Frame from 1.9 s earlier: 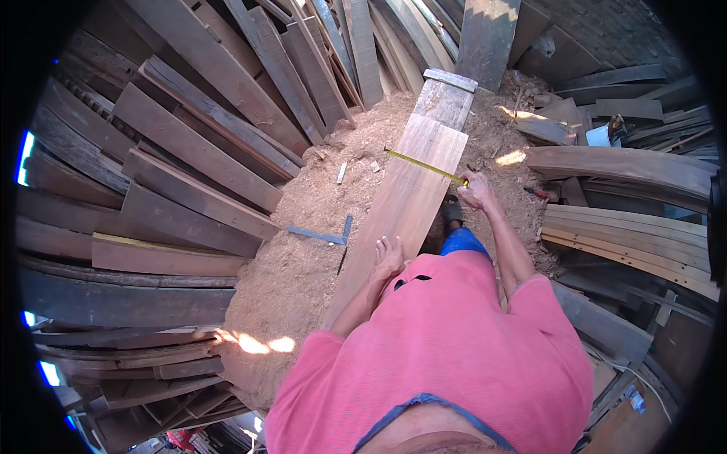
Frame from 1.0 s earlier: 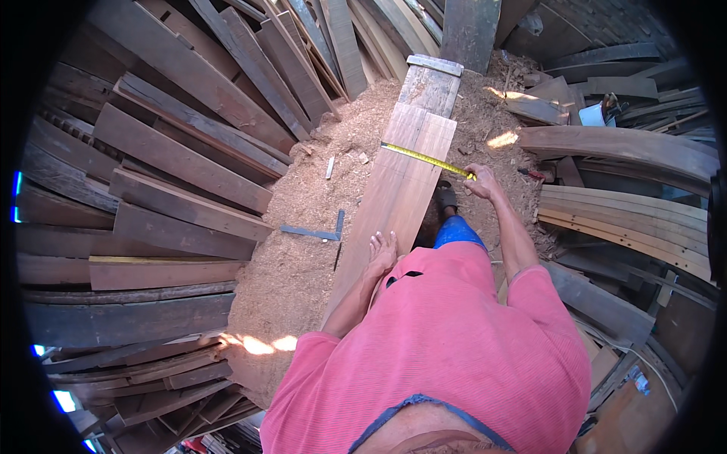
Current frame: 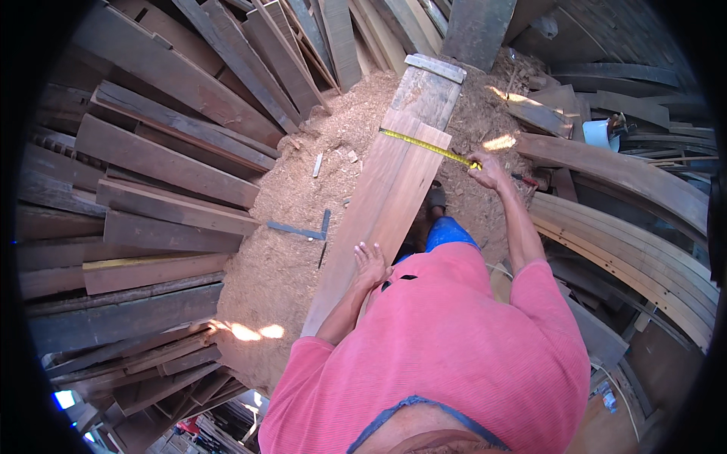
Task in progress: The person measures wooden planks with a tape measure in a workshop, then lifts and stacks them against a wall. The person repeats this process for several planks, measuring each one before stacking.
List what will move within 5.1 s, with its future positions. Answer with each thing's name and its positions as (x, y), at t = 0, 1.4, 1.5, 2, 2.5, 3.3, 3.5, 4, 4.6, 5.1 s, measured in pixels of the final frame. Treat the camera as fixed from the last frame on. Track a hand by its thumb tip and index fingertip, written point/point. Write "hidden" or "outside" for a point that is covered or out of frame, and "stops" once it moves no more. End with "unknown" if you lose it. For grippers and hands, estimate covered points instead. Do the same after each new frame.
yellow tape measure: (475, 166) (406, 238) (390, 256) (357, 274) (351, 290) (373, 343) (377, 342) stops
left hand: (391, 267)/(373, 244) (379, 306)/(358, 293) (375, 315)/(351, 305) (367, 325)/(340, 317) (350, 335)/(334, 323) (349, 347)/(330, 331) stops
right hand: (471, 172)/(470, 159) (404, 243)/(401, 234) (389, 262)/(385, 253) (356, 279)/(353, 273) (349, 295)/(349, 287) (369, 348)/(371, 338) (374, 345)/(376, 336) stops

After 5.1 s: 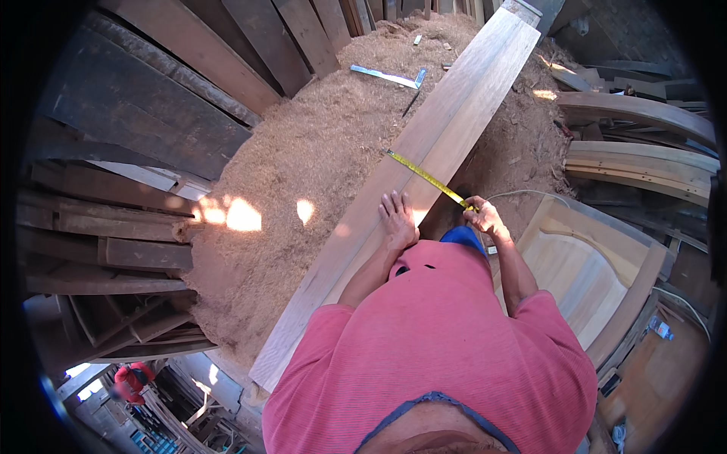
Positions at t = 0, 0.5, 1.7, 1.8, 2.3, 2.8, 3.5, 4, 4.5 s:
yellow tape measure: (470, 208) (473, 199) (431, 228) (420, 241) (331, 265) (302, 313) (284, 322) (282, 325) (307, 315)
left hand: (416, 230)/(403, 193) (414, 230)/(402, 192) (357, 285)/(352, 282) (349, 303)/(346, 298) (309, 372)/(308, 369) (300, 378)/(301, 376) stops
right hand: (467, 214)/(467, 203) (472, 203)/(469, 194) (433, 232)/(424, 226) (425, 244)/(414, 237) (343, 254)/(331, 246) (292, 325)/(299, 320) (273, 338)/(278, 333) (275, 338)/(277, 329) (306, 318)/(308, 315)

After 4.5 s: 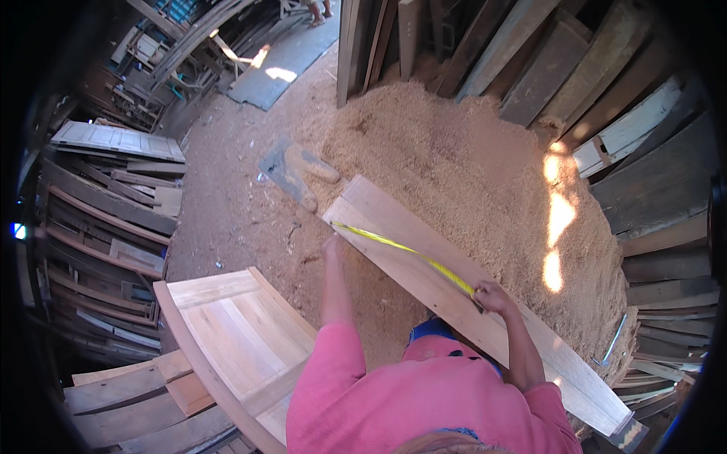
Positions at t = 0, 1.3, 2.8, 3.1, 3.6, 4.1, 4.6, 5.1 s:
yellow tape measure: (477, 296) outside (614, 442) (618, 425) stops
left hand: (334, 232)/(336, 238) (542, 385)/(560, 365) (606, 430)/(618, 420) (608, 416)/(612, 412) (590, 436)/(597, 433) outside outside unknown
right hand: (476, 297)/(473, 293) (518, 444)/(515, 441) outside outside outside unknown

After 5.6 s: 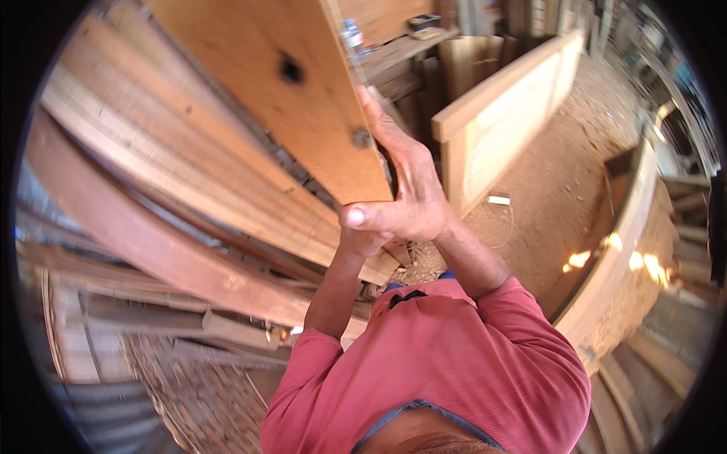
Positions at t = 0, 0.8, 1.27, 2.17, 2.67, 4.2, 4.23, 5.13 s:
long pale plank with dark knots: (335, 148) (617, 184) (648, 222) (648, 178) (658, 165) (669, 218) (668, 220) (645, 190)
left hand: (395, 229)/(382, 176) (605, 260)/(612, 236) (625, 284)/(629, 273) (642, 200)/(648, 197) (635, 199)/(631, 202) (651, 235)/(657, 230) (652, 234)/(658, 228) (644, 223)/(645, 225)
right hand: (347, 221)/(363, 96) (633, 247)/(678, 223) (648, 260)/(677, 274) (599, 309)/(594, 310) (565, 272)/(573, 287) (599, 268)/(590, 265) (595, 268)/(586, 265) (560, 286)/(560, 295)

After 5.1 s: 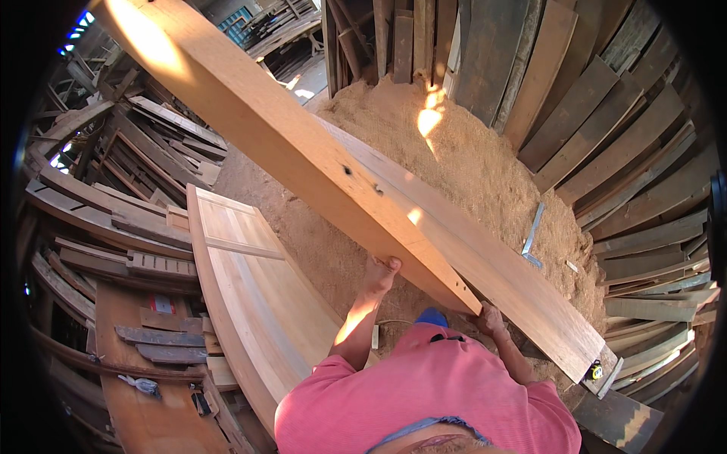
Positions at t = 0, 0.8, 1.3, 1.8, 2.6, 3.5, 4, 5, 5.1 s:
long pale plank with dark knots: (341, 193) (332, 146) (368, 185) (403, 199) (455, 224) (508, 283) (529, 330) (574, 392) (574, 392)
left hand: (386, 260)/(388, 234) (375, 191)/(381, 189) (393, 216)/(397, 218) (391, 215)/(395, 223) (411, 210)/(401, 181) (450, 276)/(488, 266) (482, 314)/(506, 287) (542, 381)/(549, 373) (532, 376)/(532, 374)
right hand: (467, 320)/(476, 311) (470, 304)/(484, 296) (480, 315)/(494, 311) (475, 289)/(493, 295) (464, 242)/(476, 240) (491, 338)/(491, 344) (491, 396)/(485, 398) outside outside

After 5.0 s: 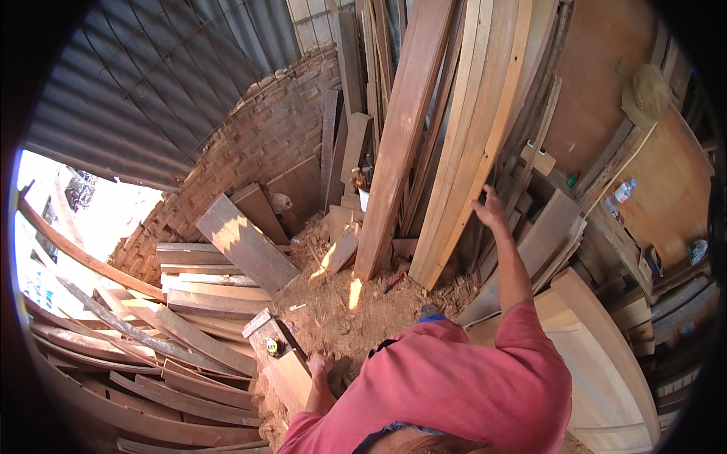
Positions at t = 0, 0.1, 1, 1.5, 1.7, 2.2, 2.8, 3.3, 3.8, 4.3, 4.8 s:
long pale wooden plank: (486, 159) (492, 148) (512, 86) (510, 92) (498, 103) (354, 151) (265, 380) outside outside outside outside
left hand: (331, 353)/(323, 355) (341, 359)/(341, 359) (386, 321)/(378, 320) (423, 226)/(415, 217) (465, 185)/(450, 150) (424, 233)/(400, 214) (360, 372)/(337, 351) outside outside outside outside
right hand: (471, 202)/(486, 187) (480, 169)/(499, 153) (492, 99)/(520, 91) (490, 118)/(524, 104) (505, 143)/(510, 119) (439, 260)/(424, 250) (417, 309)/(406, 306) (406, 369)/(400, 363) (381, 405)/(366, 405) (364, 412)/(351, 405) (352, 445)/(340, 435)

